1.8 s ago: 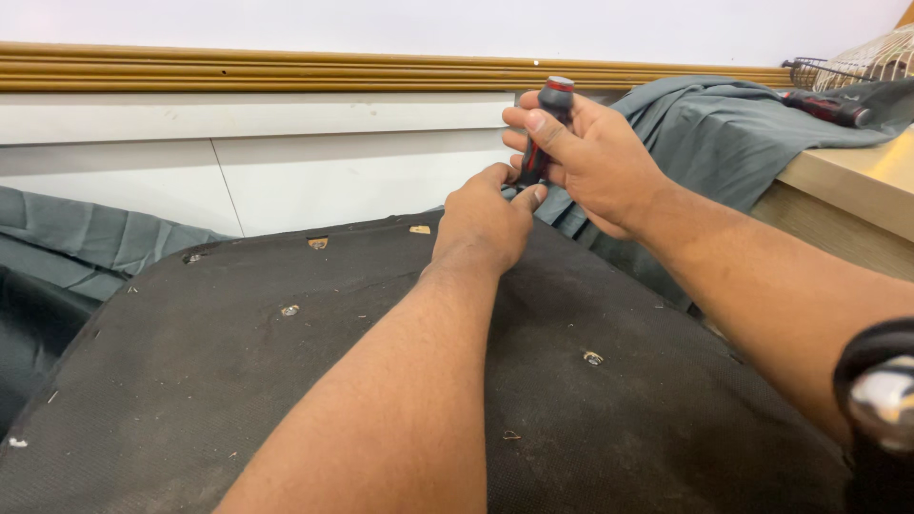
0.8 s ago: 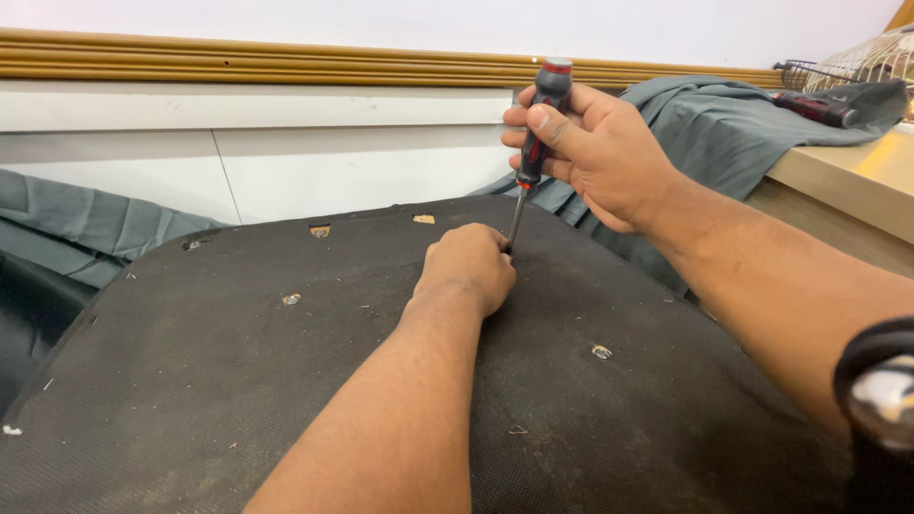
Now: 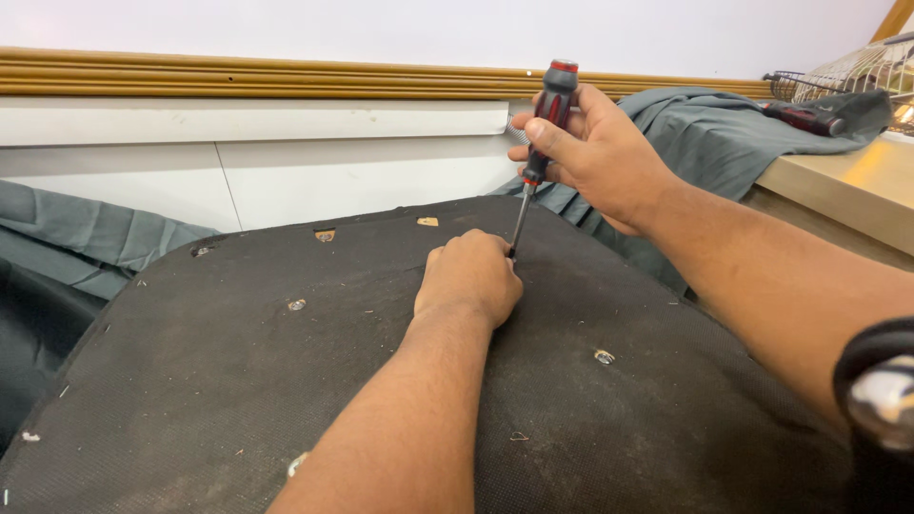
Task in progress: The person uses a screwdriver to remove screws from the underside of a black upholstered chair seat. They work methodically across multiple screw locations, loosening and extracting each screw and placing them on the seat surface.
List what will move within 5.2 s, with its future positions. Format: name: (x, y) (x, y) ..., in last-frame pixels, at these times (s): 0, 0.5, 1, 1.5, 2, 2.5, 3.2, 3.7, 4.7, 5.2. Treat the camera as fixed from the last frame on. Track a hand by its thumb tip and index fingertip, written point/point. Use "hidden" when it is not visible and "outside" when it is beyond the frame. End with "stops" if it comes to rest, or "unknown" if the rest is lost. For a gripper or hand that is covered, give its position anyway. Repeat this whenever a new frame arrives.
red and black screwdriver: (538, 160) (522, 161) (524, 160) (510, 161) (513, 161) (528, 162) (538, 158) (535, 158) (549, 158) (533, 156)
right hand: (537, 124)/(536, 102) (518, 140)/(518, 134) (523, 139)/(519, 137) (512, 138)/(504, 138) (497, 161)/(501, 165) (518, 164)/(511, 165) (526, 164)/(516, 163) (512, 135)/(518, 166) (527, 142)/(539, 169) (507, 95)/(521, 108)

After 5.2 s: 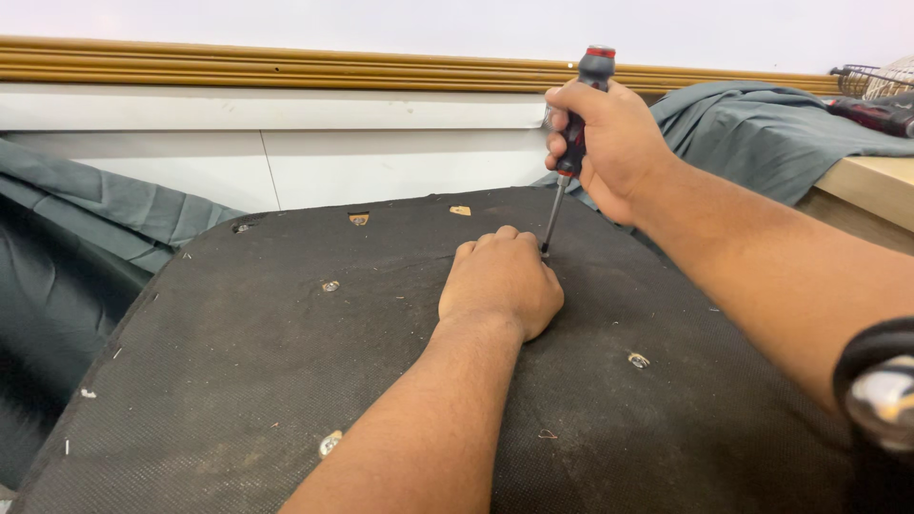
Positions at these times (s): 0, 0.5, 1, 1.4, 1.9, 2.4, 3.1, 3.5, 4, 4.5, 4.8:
red and black screwdriver: (573, 151) (576, 154) (572, 151) (569, 153) (580, 157) (559, 153) (554, 153) (533, 160) (560, 161) (611, 154) (623, 160)
right hand: (550, 88)/(563, 101) (558, 97)/(574, 115) (561, 90)/(563, 106) (564, 93)/(562, 99) (589, 92)/(586, 100) (553, 131)/(548, 135) (551, 182)/(548, 184) (535, 204)/(532, 203) (545, 203)/(538, 211) (590, 189)/(566, 195) (597, 193)/(577, 202)

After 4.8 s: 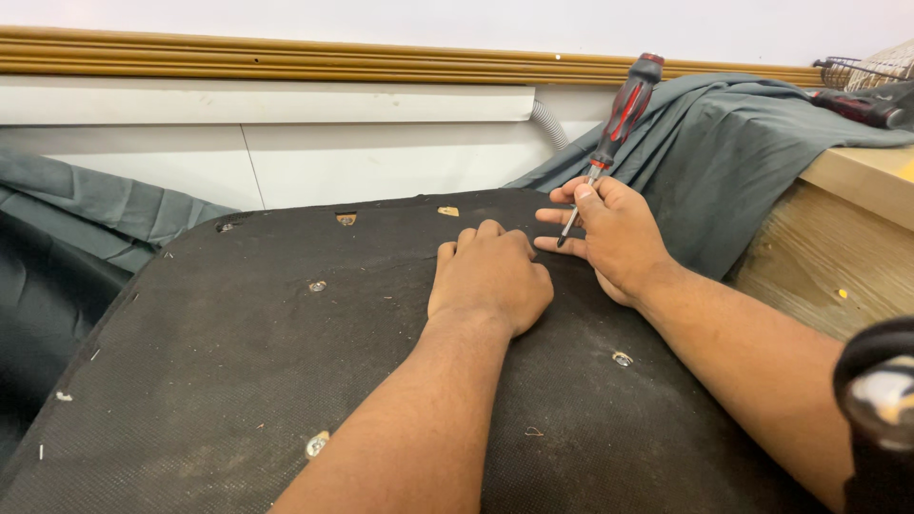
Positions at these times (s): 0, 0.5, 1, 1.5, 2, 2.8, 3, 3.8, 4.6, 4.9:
red and black screwdriver: (606, 150) (602, 163) (578, 160) (572, 154) (564, 169) (543, 192) (537, 194) (541, 200) (545, 203) (526, 197)
small dark screw: (528, 253) (527, 254) (528, 255) (534, 256) (527, 262) (515, 280) stops
left hand: (527, 270)/(522, 257) (536, 280)/(508, 248) (538, 275)/(515, 253) (542, 275)/(520, 251) (529, 284)/(510, 265) (514, 300)/(499, 280) (514, 301)/(501, 282) (513, 307)/(496, 291) stops
right hand: (580, 184)/(561, 193) (566, 191)/(553, 204) (549, 194)/(537, 205) (550, 194)/(539, 203) (541, 205)/(532, 214) (524, 231)/(521, 232) (525, 234)/(512, 236) (519, 243)/(515, 241) (516, 248)/(523, 245) (518, 247)/(506, 250)

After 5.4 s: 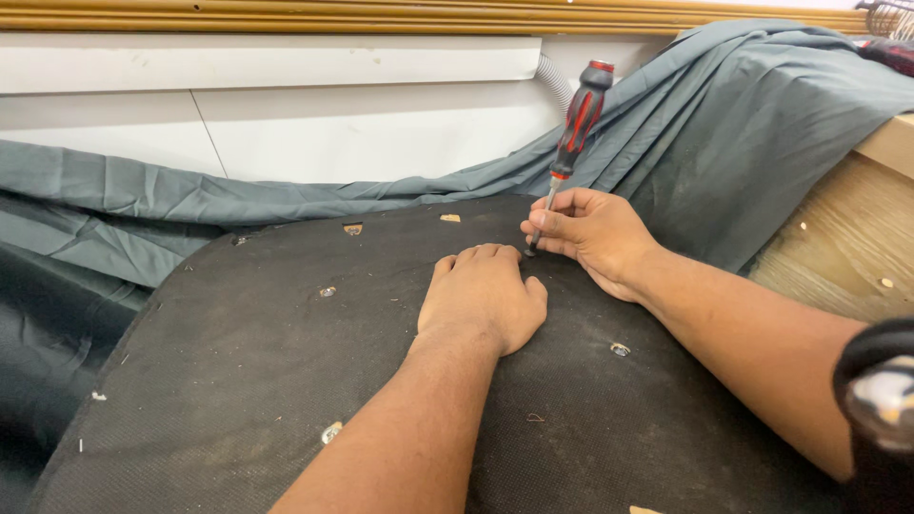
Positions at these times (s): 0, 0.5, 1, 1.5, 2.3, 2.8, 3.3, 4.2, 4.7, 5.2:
red and black screwdriver: (566, 158) (561, 157) (582, 158) (452, 212) (468, 251) (472, 253) (476, 257) (480, 259) stops
left hand: (529, 279)/(509, 254) (532, 279)/(511, 259) (532, 280)/(511, 258) (464, 189)/(457, 209) (480, 212)/(459, 233) (484, 215)/(464, 237) (491, 219)/(468, 244) (496, 222)/(471, 243) stops
right hand: (537, 212)/(537, 210) (538, 209)/(523, 205) (541, 206)/(525, 200) (492, 266)/(475, 262) (523, 229)/(511, 228) (536, 213)/(537, 245) (534, 221)/(541, 232) (545, 236)/(544, 219) (558, 238)/(562, 222) (516, 256)/(545, 218)

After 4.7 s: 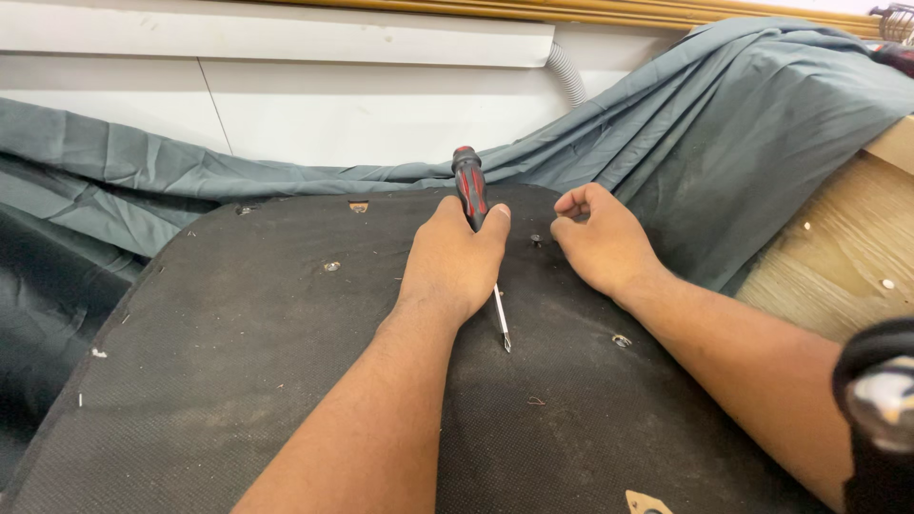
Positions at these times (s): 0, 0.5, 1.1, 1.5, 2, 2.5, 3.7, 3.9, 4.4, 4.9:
red and black screwdriver: (483, 246) (485, 247) (484, 246) (485, 247) (485, 246) (487, 248) (497, 251) (505, 261) (522, 308) (524, 326)
left hand: (498, 212)/(475, 234) (502, 210)/(475, 227) (500, 214)/(476, 232) (501, 213)/(474, 230) (500, 214)/(476, 236) (504, 213)/(475, 231) (517, 216)/(481, 232) (528, 229)/(489, 237) (555, 294)/(507, 268) (558, 328)/(520, 281)
right hand: (561, 229)/(565, 213) (517, 245)/(548, 208) (521, 252)/(524, 230) (524, 256)/(526, 236) (528, 255)/(544, 234) (528, 259)/(523, 231) (537, 256)/(537, 230) (543, 261)/(539, 243) (553, 261)/(547, 241) (552, 243)/(564, 236)

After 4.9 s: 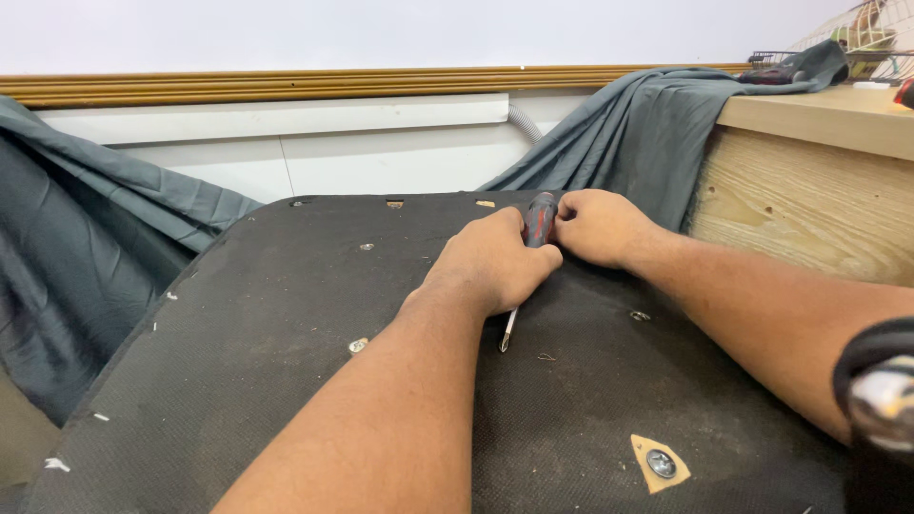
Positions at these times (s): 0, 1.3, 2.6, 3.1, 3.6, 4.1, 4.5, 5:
red and black screwdriver: (526, 267) (523, 276) (516, 270) (389, 197) (384, 168) (404, 180) (357, 172) (358, 129)
left hand: (551, 258)/(522, 237) (544, 270)/(510, 239) (536, 264)/(504, 248) (402, 189)/(414, 185) (413, 183)/(389, 160) (384, 185)/(407, 199) (377, 187)/(389, 183) (382, 177)/(383, 178)
right hand: (553, 229)/(564, 227) (569, 226)/(571, 215) (582, 226)/(595, 231) (517, 216)/(514, 212) (479, 275)/(472, 265) (483, 271)/(475, 268) (478, 270)/(469, 265) (478, 269)/(472, 260)

